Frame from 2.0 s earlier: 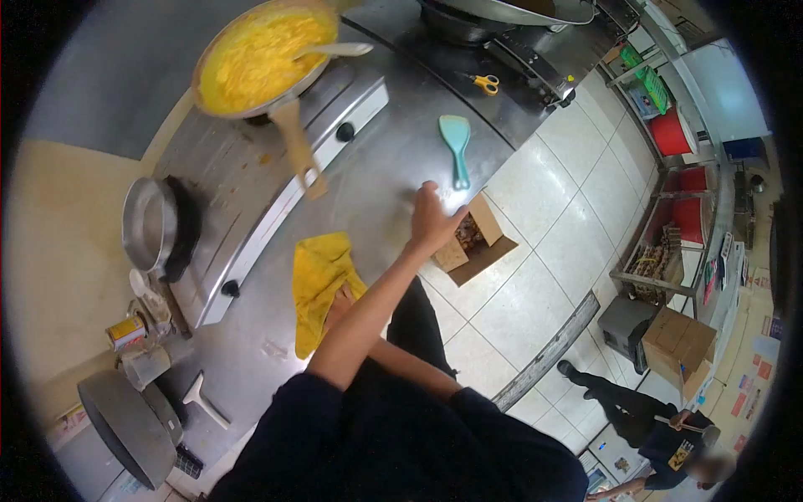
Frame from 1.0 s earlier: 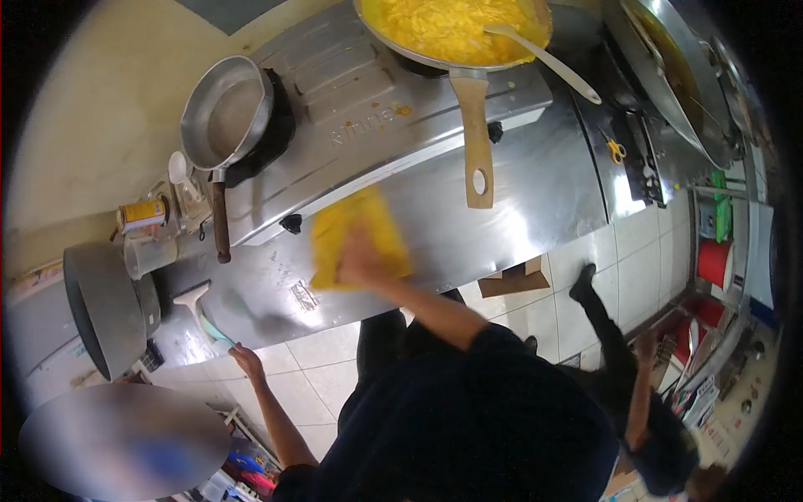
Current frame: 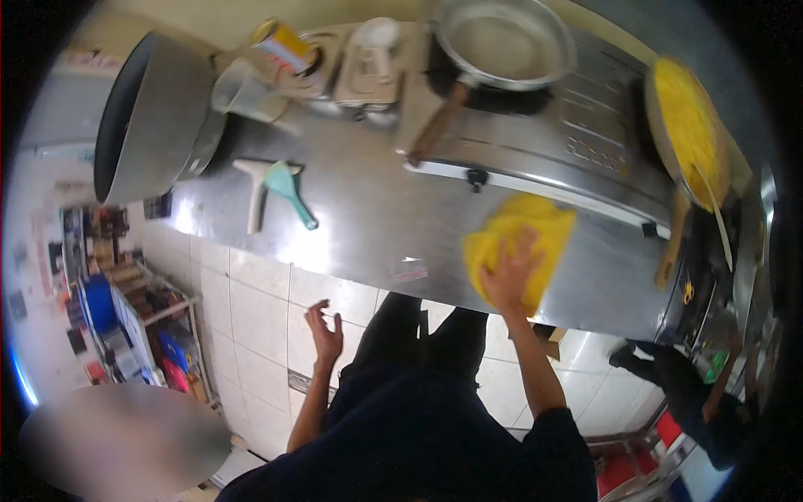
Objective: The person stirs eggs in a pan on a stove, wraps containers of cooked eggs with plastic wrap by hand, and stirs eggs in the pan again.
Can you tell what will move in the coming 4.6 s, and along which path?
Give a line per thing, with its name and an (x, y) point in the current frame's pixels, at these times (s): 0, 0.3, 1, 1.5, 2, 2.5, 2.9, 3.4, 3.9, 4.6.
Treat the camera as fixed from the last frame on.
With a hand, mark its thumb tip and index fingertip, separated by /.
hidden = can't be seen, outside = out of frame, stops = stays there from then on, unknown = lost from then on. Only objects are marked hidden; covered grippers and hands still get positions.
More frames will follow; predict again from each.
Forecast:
yellow cloth: (521, 248) (378, 193) (360, 225) (382, 253) (389, 250) stops
cream spatula: (716, 213) (716, 213) (716, 213) (716, 213) (714, 200) (698, 180) (720, 137) (708, 173) (721, 169) (702, 125)
left hand: (335, 316)/(326, 303) (320, 314)/(315, 305) (262, 266)/(261, 258) (267, 265)/(266, 256) (663, 251)/(655, 249) (688, 234)/(684, 253) (689, 236)/(683, 254) (688, 233)/(684, 251) (683, 238)/(685, 255) (682, 231)/(680, 256)
right hand: (490, 263)/(510, 235) (343, 224)/(340, 194) (357, 223)/(315, 222) (425, 336)/(428, 313) (720, 230)/(728, 217) (721, 213)/(718, 194) (736, 170)/(732, 168) (722, 201)/(721, 198) (734, 198)/(732, 200) (721, 159)/(717, 147)

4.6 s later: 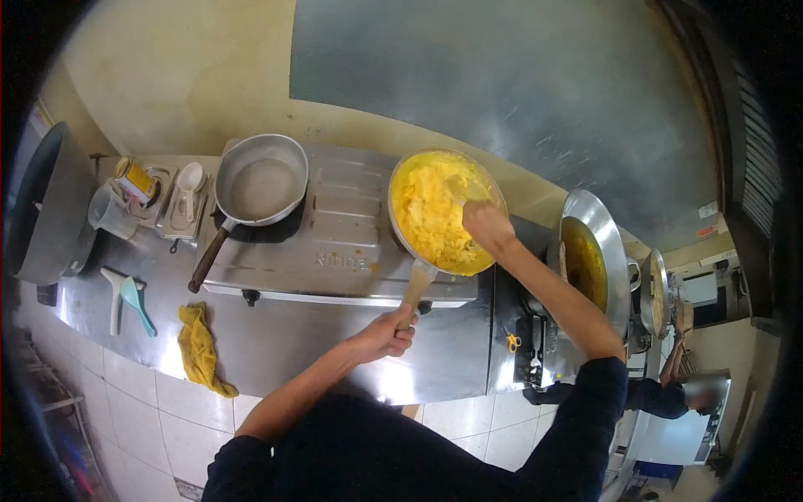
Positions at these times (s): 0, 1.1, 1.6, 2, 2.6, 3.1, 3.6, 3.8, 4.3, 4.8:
cream spatula: (458, 196) (466, 191) (431, 233) (468, 243) (466, 231) (504, 265) (461, 207) (470, 200) (457, 265) (456, 191)
right hand: (479, 219)/(475, 210) (484, 213)/(483, 204) (457, 252)/(451, 235) (483, 257)/(485, 253) (481, 252)/(477, 242) (521, 266)/(524, 258) (473, 216)/(471, 215) (487, 212)/(486, 213) (485, 277)/(481, 264) (476, 212)/(473, 203)

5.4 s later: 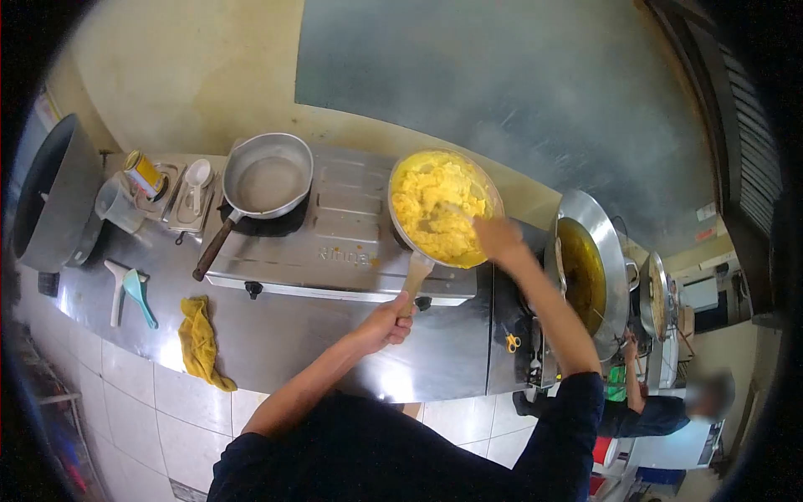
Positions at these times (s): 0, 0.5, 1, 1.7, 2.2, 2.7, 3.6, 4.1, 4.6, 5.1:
cream spatula: (459, 213) (487, 224) (468, 189) (458, 258) (467, 192) (450, 255) (481, 203) (469, 219) (493, 250) (441, 227)
right hand: (479, 233)/(483, 233) (511, 239)/(514, 240) (481, 208)/(482, 211) (489, 270)/(478, 253) (481, 213)/(483, 208) (480, 266)/(479, 257) (500, 216)/(503, 217) (490, 234)/(492, 233) (528, 260)/(525, 246) (461, 248)/(460, 235)

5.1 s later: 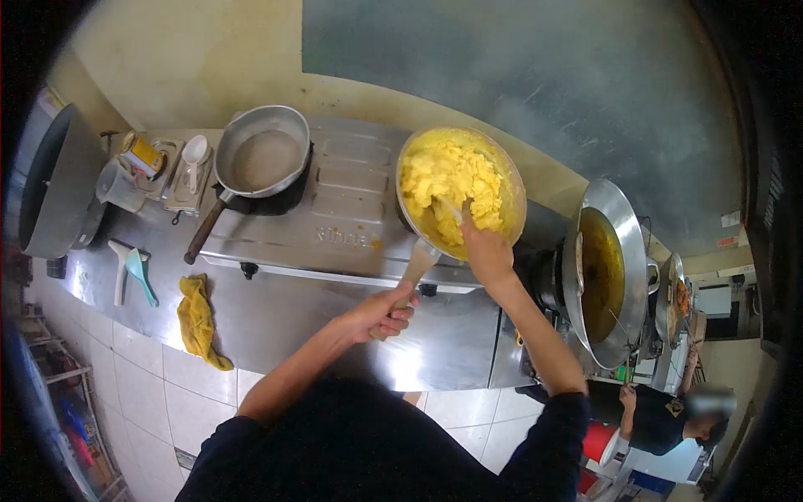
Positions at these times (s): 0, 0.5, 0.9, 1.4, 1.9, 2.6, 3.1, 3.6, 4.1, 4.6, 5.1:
cream spatula: (452, 210) (478, 201) (482, 198) (490, 239) (498, 269) hidden hidden hidden hidden hidden hidden
left hand: (407, 282)/(416, 307) (405, 289)/(413, 306) (424, 299)/(431, 312) (401, 348)/(410, 345) (235, 470)/(240, 472) (257, 484)/(261, 482) (224, 485)/(231, 481) outside outside outside outside
right hand: (470, 236)/(470, 221) (499, 223)/(500, 223) (505, 224)/(510, 222) (499, 275)/(508, 263) (356, 392)/(363, 391) (194, 361)/(200, 359) (145, 449)/(151, 446) (131, 484)/(135, 482) outside/(127, 500) outside outside

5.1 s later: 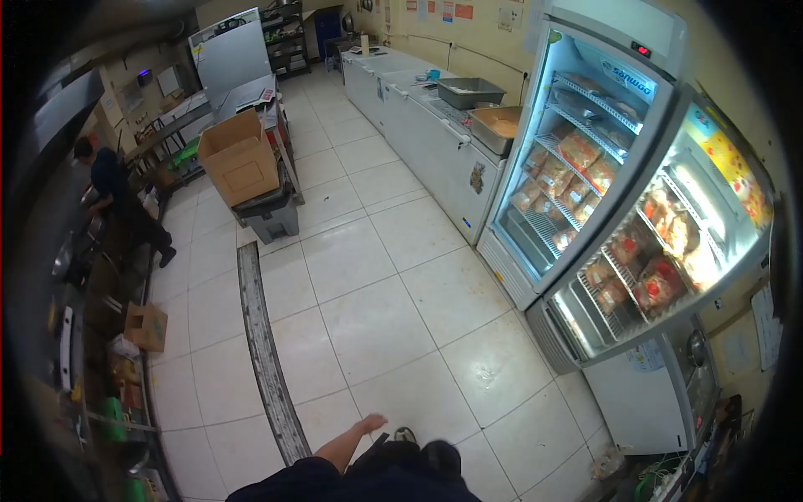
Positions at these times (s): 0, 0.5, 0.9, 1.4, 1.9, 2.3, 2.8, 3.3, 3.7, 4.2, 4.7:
roll of plastic wrap: (365, 45) (365, 45) (365, 45) (365, 45) (365, 45) (362, 46) (359, 56) (353, 73) (346, 98) (380, 152) (415, 264)
left hand: (388, 421)/(383, 420) (338, 297)/(336, 301) (352, 208)/(352, 214) (339, 128)/(341, 134) (329, 93)/(333, 96) (320, 92)/(319, 96) unknown
right hand: (457, 462)/(459, 457) (457, 285)/(464, 280) (416, 158)/(413, 158) (378, 116)/(380, 125) (347, 55)/(349, 54) (356, 37)/(357, 33) unknown

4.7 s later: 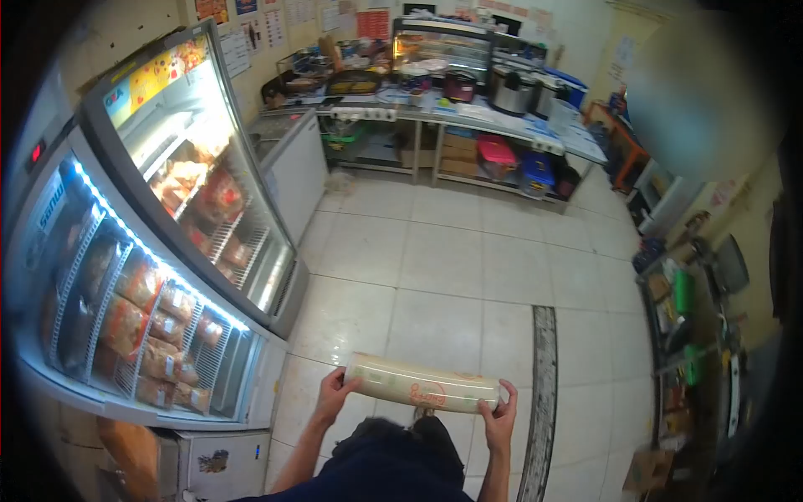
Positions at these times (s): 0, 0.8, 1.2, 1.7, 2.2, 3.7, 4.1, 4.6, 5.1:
roll of plastic wrap: (423, 387) (385, 131) (359, 98) stops
black mesh food cover: (355, 83) (355, 83) (355, 83) (351, 81) (351, 75) (283, 101) stops
left hand: (359, 381)/(358, 376) (359, 118)/(351, 116) (335, 89)/(335, 91) (337, 89)/(339, 91) (328, 87)/(329, 92) (273, 97)/(265, 101) (290, 89)/(285, 89) (345, 93)/(342, 96) (352, 90)/(350, 91)
right hand: (478, 404)/(501, 382) (411, 114)/(417, 110) (381, 83)/(381, 82) (378, 85)/(377, 90) (379, 75)/(375, 76) (304, 95)/(301, 100) (371, 91)/(371, 96) (378, 94)/(381, 98) (376, 91)/(381, 93)

